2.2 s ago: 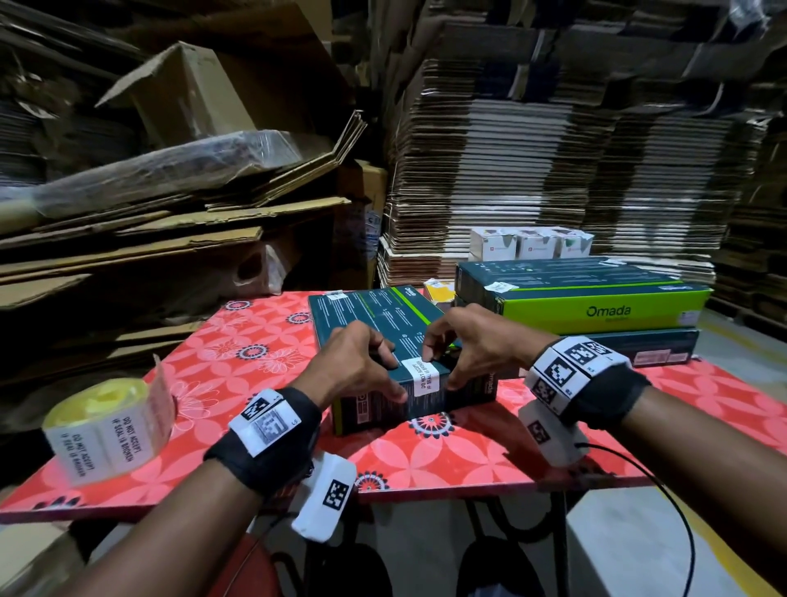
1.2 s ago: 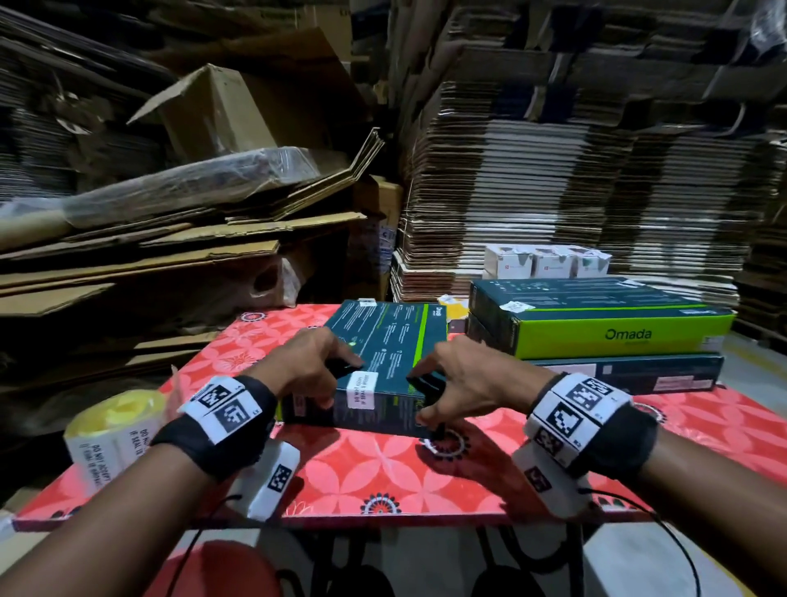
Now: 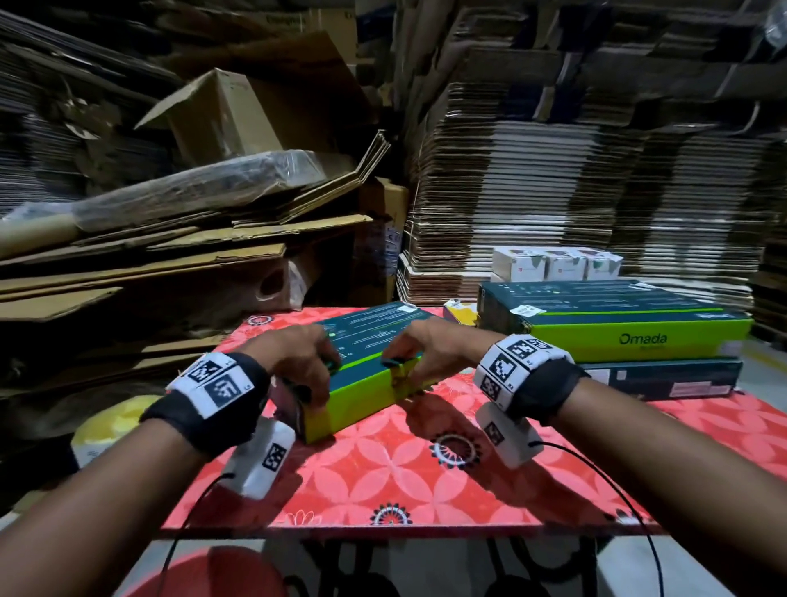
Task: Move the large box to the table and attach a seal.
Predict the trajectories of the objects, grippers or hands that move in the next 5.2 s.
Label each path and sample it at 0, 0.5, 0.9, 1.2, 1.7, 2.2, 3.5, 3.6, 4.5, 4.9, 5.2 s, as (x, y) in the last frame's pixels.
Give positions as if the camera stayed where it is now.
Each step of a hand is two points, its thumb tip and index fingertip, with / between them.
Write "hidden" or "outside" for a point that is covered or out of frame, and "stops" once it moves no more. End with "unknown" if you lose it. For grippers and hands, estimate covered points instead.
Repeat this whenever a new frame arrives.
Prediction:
teal and green Omada box: (363, 361) (366, 359) (376, 357) (378, 356) (372, 360) (367, 355) (378, 366) (380, 364) stops
white seal sticker: (407, 309) (407, 309) (407, 309) (407, 309) (407, 309) (407, 309) (407, 309) (407, 309) (433, 377) stops
left hand: (326, 400)/(338, 366) (347, 381)/(359, 352) (325, 362)/(330, 346) (384, 368)/(393, 347) (342, 367)/(353, 357) (463, 384)/(424, 359) (352, 411)/(380, 365) (360, 409)/(384, 366) (404, 401)/(417, 369) (396, 396)/(411, 369) (396, 395)/(410, 368)
right hand: (412, 378)/(387, 361) (438, 379)/(435, 365) (422, 387)/(424, 366) (457, 370)/(437, 345) (414, 407)/(418, 385) (469, 366)/(450, 350) (441, 404)/(424, 366) (443, 404)/(429, 367) (448, 393)/(445, 375) (448, 384)/(444, 377) (445, 378)/(444, 371)

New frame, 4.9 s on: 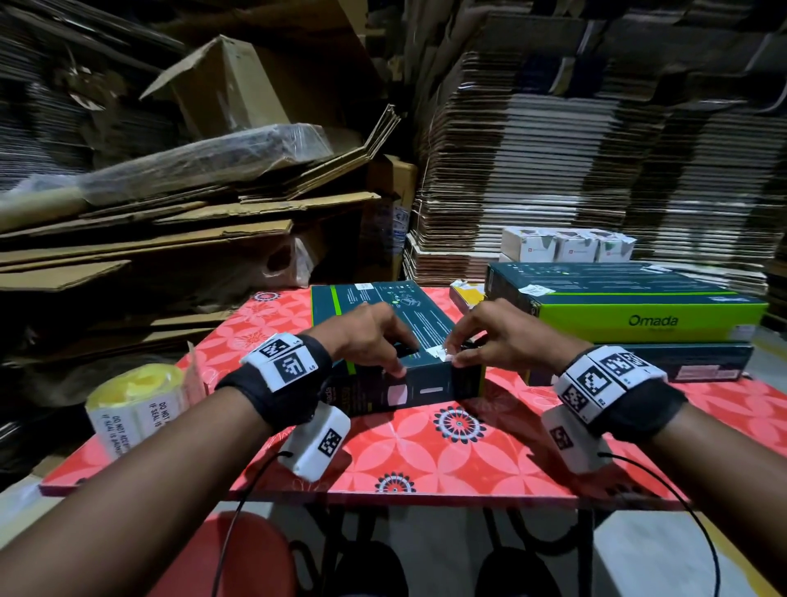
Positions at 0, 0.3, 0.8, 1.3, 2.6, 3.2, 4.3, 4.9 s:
white seal sticker: (439, 353) (438, 351) (439, 353) (440, 335) (408, 320) (407, 325) (410, 335) (413, 321)
left hand: (402, 371)/(418, 345) (402, 370)/(416, 345) (403, 370)/(416, 345) (403, 371)/(416, 345) (412, 325)/(405, 325) (407, 332)/(408, 325) (403, 340)/(410, 337) (405, 331)/(411, 323)
right hand: (454, 361)/(450, 354) (451, 355)/(451, 348) (450, 354)/(434, 339) (447, 332)/(437, 321) (418, 314)/(418, 315) (420, 323)/(419, 321) (423, 332)/(418, 336) (419, 329)/(420, 331)

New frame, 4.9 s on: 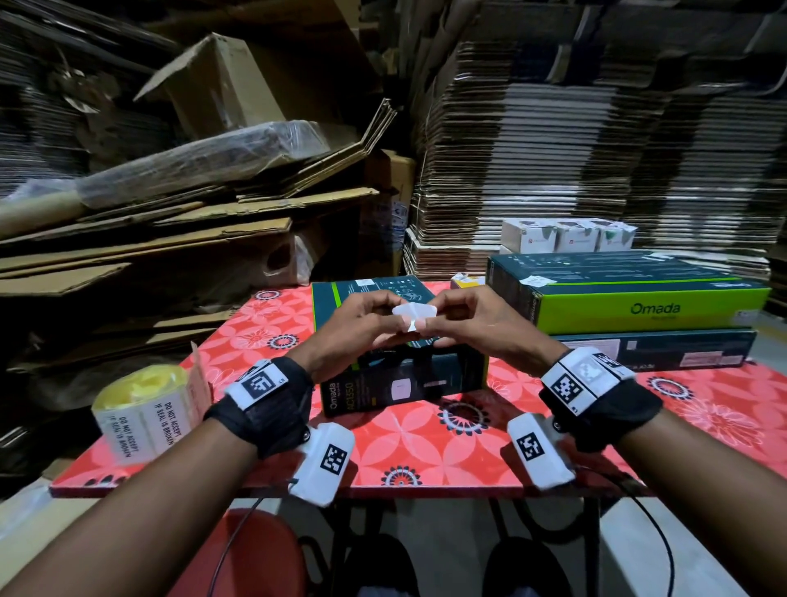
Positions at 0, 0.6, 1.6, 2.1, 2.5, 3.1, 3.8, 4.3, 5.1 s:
teal and green Omada box: (396, 345) (396, 345) (396, 345) (396, 345) (394, 340) (380, 331) stops
white seal sticker: (414, 315) (414, 308) (417, 325) (421, 304) (414, 326) (407, 329) (407, 336) (412, 345) (411, 350)
left hand: (407, 325)/(413, 317) (416, 321)/(418, 311) (409, 337)/(416, 314) (407, 317)/(406, 308) (386, 376)/(389, 343) (409, 361)/(393, 333) (395, 369)/(411, 332) stops
right hand: (421, 323)/(422, 325) (422, 317)/(426, 320) (425, 328)/(419, 329) (425, 321)/(426, 317) (434, 338)/(429, 329) (419, 334)/(417, 331) (413, 340)/(416, 333) (419, 350)/(412, 342) (418, 361)/(415, 355)

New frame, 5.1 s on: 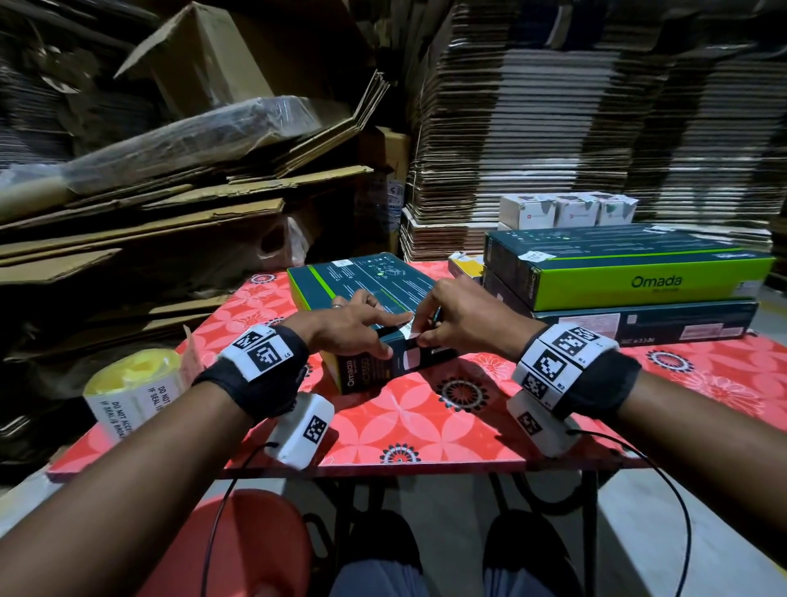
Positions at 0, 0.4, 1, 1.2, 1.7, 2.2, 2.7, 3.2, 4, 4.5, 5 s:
white seal sticker: (408, 329) (409, 330) (407, 327) (412, 330) (392, 339) stops
left hand: (394, 347)/(412, 313) (393, 347)/(413, 313) (392, 346)/(406, 311) (390, 348)/(402, 312) (359, 359)/(391, 309) (369, 355)/(388, 326) (371, 357)/(387, 327) (370, 360)/(387, 330) (370, 363)/(383, 331) (370, 366)/(386, 320) (371, 368)/(388, 319)
right hand: (415, 340)/(412, 333) (422, 347)/(408, 347) (405, 340)/(416, 325) (420, 351)/(424, 321) (387, 334)/(410, 322) (400, 347)/(391, 335) (381, 346)/(392, 329) (379, 357)/(398, 335) (377, 360)/(397, 334) (389, 354)/(403, 335) (373, 369)/(404, 333)

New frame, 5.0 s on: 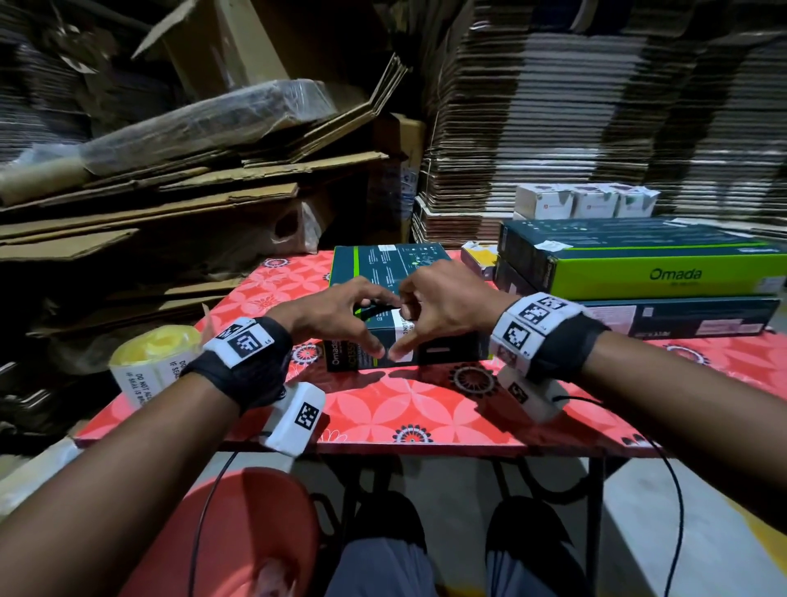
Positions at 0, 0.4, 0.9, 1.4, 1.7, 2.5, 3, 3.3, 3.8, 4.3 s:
white seal sticker: (402, 325) (399, 324) (407, 327) (407, 324) (406, 325) (405, 323) (410, 324) (411, 319) (415, 318) (420, 293)
left hand: (385, 351)/(402, 304) (386, 352)/(401, 301) (408, 337)/(405, 289) (389, 353)/(387, 289) (389, 356)/(387, 291) (407, 343)/(396, 296) (394, 343)/(402, 303) (417, 338)/(406, 298) (407, 338)/(402, 311) (385, 343)/(383, 312)
right hand: (387, 352)/(418, 318) (389, 344)/(412, 315) (422, 340)/(416, 317) (403, 310)/(403, 315) (415, 299)/(401, 298) (399, 326)/(404, 309) (420, 342)/(408, 309) (410, 337)/(412, 309) (408, 336)/(414, 311) (447, 340)/(440, 308)

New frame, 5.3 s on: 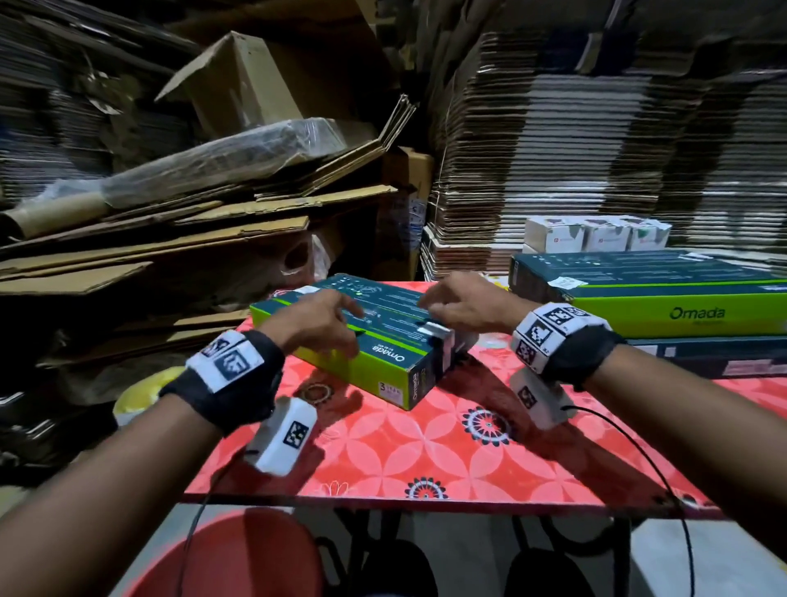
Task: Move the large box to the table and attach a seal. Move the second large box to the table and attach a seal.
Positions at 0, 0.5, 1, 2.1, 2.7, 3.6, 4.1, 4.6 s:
teal and green Omada box: (369, 334) (365, 327) (351, 312) (347, 316) (340, 317) stops
teal and green Omada box: (658, 293) (658, 293) (658, 293) (658, 293) (658, 293) (650, 297) (648, 303) (644, 303)
left hand: (354, 353)/(365, 320) (345, 347)/(352, 312) (344, 343)/(351, 304) (346, 354)/(348, 309) (482, 331)/(479, 291) (588, 323)/(581, 289) (537, 310)/(544, 283) (526, 322)/(532, 279)
right hand: (429, 312)/(426, 314) (399, 357)/(384, 328) (427, 322)/(398, 305) (413, 327)/(396, 311) (499, 313)/(492, 297) (641, 339)/(639, 290) (621, 333)/(621, 298) (637, 348)/(622, 286)

